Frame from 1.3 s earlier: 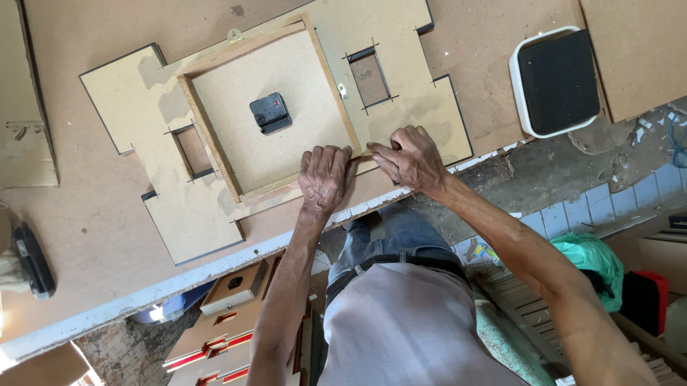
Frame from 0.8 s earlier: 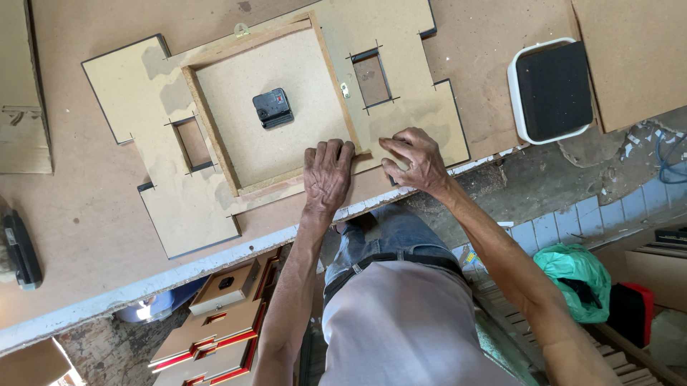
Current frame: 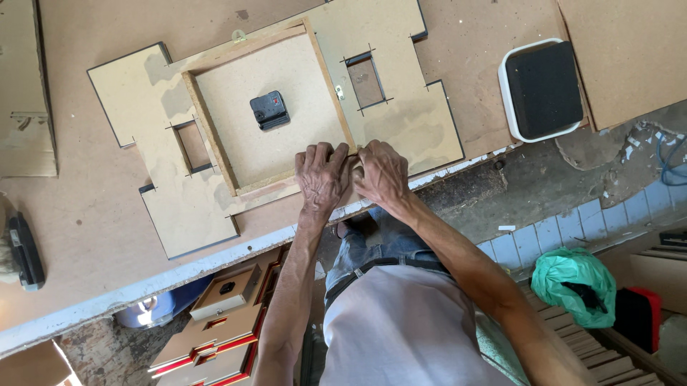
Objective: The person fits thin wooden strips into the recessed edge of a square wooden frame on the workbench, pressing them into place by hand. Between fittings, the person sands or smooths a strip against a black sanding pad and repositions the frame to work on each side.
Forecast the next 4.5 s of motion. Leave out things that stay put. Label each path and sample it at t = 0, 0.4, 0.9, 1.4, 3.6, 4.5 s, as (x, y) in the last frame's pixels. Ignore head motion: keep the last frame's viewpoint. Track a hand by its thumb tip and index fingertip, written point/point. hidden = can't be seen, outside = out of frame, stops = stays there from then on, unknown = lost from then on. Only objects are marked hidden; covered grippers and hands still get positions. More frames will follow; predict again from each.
wooden clock frame panel: (272, 113) (272, 113) (272, 113) (272, 113) (272, 113) (263, 63)
left hand: (354, 157)/(345, 147) (362, 150)/(347, 146) (350, 160)/(345, 146) (360, 154)/(343, 151) (227, 29)/outside (254, 126)/(227, 114)
right hand: (356, 168)/(361, 152) (369, 163)/(366, 145) (362, 158)/(367, 151) (387, 139)/(381, 114) (279, 165)/(289, 144) (404, 162)/(424, 135)

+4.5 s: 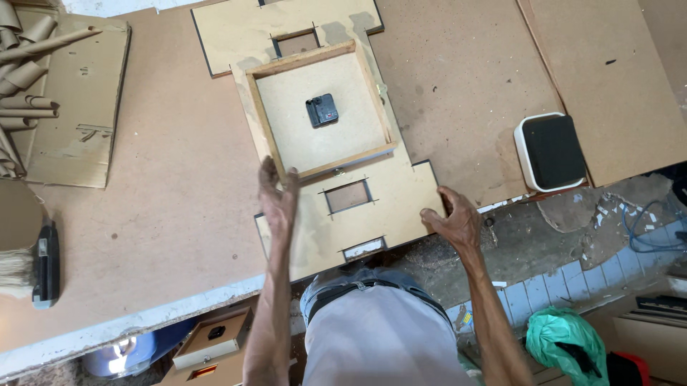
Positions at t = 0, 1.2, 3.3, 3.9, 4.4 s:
left hand: (294, 169)/(267, 156) (190, 175)/(177, 169) (532, 226)/(527, 231) (541, 229)/(553, 222) (527, 212)/(549, 202)
right hand: (424, 213)/(442, 190) (387, 207)/(388, 181) (523, 256)/(510, 252) (552, 227)/(545, 224) (548, 258)/(546, 237)

